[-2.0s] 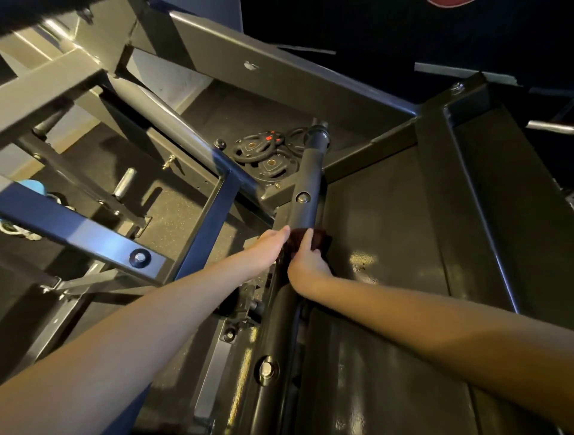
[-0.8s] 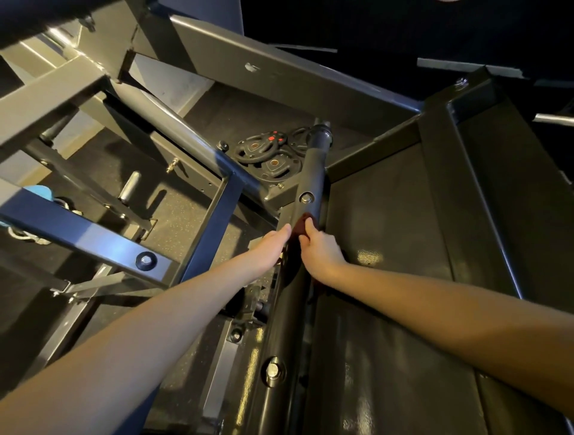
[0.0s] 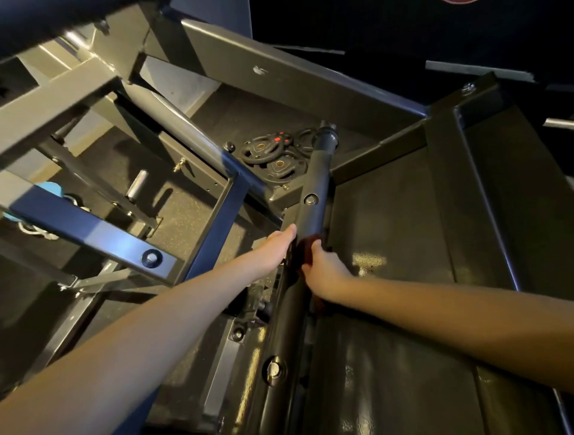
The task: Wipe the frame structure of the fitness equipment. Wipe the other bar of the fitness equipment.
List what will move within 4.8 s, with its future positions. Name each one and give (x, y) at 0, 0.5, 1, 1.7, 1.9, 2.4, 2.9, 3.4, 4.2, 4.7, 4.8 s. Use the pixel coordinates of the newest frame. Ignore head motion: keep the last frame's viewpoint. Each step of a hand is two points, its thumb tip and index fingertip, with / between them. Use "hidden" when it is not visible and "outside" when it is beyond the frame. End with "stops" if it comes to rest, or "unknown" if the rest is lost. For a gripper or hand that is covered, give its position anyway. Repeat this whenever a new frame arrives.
dark red cloth: (309, 253) (301, 300) (324, 294) outside hidden hidden hidden hidden hidden hidden hidden
left hand: (296, 220)/(290, 231) (297, 222)/(290, 231) (306, 242)/(293, 251) outside unknown
right hand: (302, 262)/(317, 234) (299, 292)/(310, 279) (308, 271)/(307, 261) outside unknown

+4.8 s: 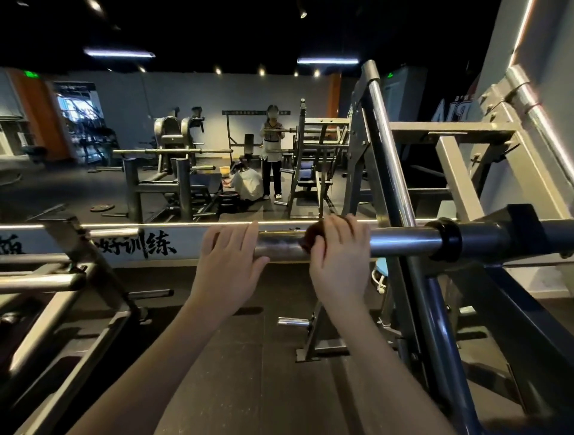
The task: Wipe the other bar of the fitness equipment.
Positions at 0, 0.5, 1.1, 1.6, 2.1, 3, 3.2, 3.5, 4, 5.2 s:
dark red cloth: (317, 236) (298, 241) (297, 242) (282, 249) (301, 252) (382, 251) (359, 242) (374, 242) (315, 242) (313, 249)
left hand: (262, 261)/(249, 231) (264, 259)/(252, 229) (258, 248)/(253, 229) (259, 244)/(254, 231) (263, 244)/(254, 230) stops
right hand: (322, 235)/(326, 220) (304, 241)/(302, 225) (301, 218)/(304, 218) (276, 240)/(277, 229) (298, 245)/(297, 229) (387, 236)/(385, 221) (360, 233)/(360, 220) (378, 232)/(379, 221) (313, 234)/(320, 226) (315, 238)/(320, 225)

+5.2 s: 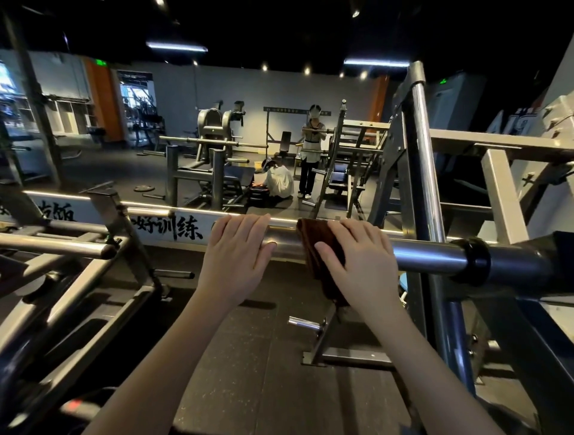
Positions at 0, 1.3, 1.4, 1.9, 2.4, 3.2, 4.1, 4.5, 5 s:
dark red cloth: (321, 251) (277, 247) (289, 243) (285, 238) (333, 248) (350, 250) (365, 254) (380, 255) (375, 259)
left hand: (270, 243)/(262, 223) (278, 236)/(267, 220) (302, 236)/(279, 226) (296, 242)/(280, 219) (332, 252)/(323, 223) (342, 244)/(341, 218) (312, 252)/(310, 228) (312, 251)/(311, 229) (316, 254)/(315, 229)
right hand: (324, 239)/(332, 227) (353, 242)/(353, 231) (349, 242)/(350, 234) (350, 244)/(352, 233) (353, 246)/(353, 232) (357, 246)/(357, 228) (387, 240)/(393, 224) (406, 247)/(410, 227) (399, 253)/(400, 236)

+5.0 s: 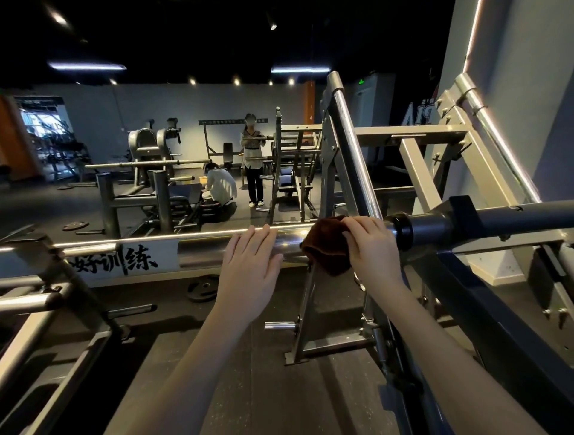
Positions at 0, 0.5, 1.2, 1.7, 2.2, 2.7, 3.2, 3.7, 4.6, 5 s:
dark red cloth: (328, 245) (366, 333) (429, 397) (417, 325) (416, 323) (415, 335) (414, 333) (413, 316) (428, 371) (419, 349)
left hand: (279, 250)/(274, 229) (347, 325)/(352, 332) (404, 363)/(402, 337) (396, 308)/(404, 286) (395, 306)/(403, 287) (394, 302)/(403, 287) (394, 302)/(402, 287) (393, 302)/(402, 288) (396, 306)/(402, 291) (395, 307)/(402, 289)
right hand: (346, 235)/(344, 222) (376, 318)/(367, 299) (428, 374)/(429, 367) (417, 326)/(421, 310) (414, 325)/(428, 310) (400, 342)/(412, 318) (400, 341)/(410, 315) (396, 317)/(413, 296) (418, 369)/(434, 350) (407, 353)/(423, 334)

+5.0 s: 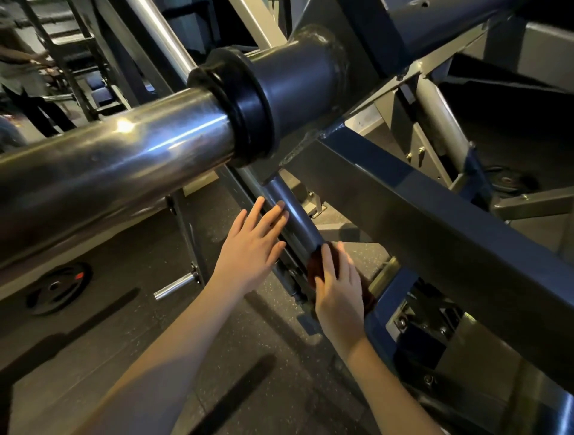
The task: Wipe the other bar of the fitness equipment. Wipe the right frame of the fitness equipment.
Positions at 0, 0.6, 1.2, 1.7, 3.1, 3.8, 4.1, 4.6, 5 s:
dark red cloth: (328, 269) (321, 251) (319, 254) (353, 300) (312, 371) hidden hidden hidden hidden
left hand: (286, 239)/(286, 208) (284, 237)/(284, 206) (291, 242)/(287, 208) (311, 266)/(313, 233) outside/(243, 358) unknown
right hand: (317, 280)/(327, 249) (301, 247)/(316, 220) (305, 262)/(317, 232) (339, 301)/(353, 274) (296, 397)/(308, 340) unknown

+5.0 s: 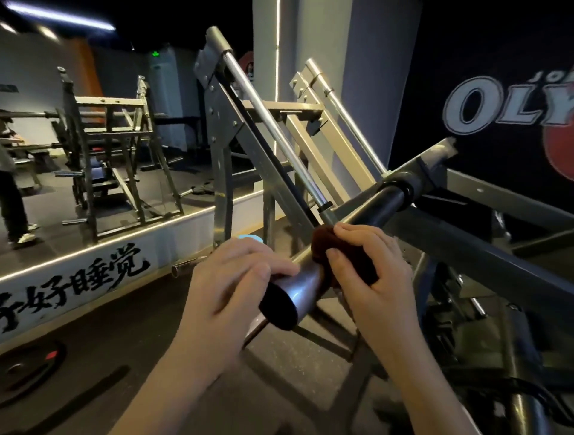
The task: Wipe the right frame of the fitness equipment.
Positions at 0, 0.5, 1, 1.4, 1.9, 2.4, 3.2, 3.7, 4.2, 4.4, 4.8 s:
dark red cloth: (341, 253) (342, 271) (337, 313) (314, 263) (342, 251) (358, 235) (388, 213) (381, 216) (375, 219) (381, 215) (370, 224)
left hand: (265, 266)/(302, 278) (330, 200)/(356, 203) (341, 210)/(374, 208) (359, 197)/(389, 192) (367, 201)/(391, 191) (361, 186)/(388, 172) (375, 188)/(403, 174) (380, 189)/(400, 171) stops
right hand: (333, 258)/(330, 229) (340, 242)/(336, 219) (326, 265)/(333, 245) (328, 225)/(350, 226) (346, 251)/(358, 221) (361, 231)/(376, 208) (382, 222)/(396, 194) (381, 220)/(395, 194) (376, 223)/(390, 199) (386, 207)/(401, 190) (374, 224)/(387, 201)

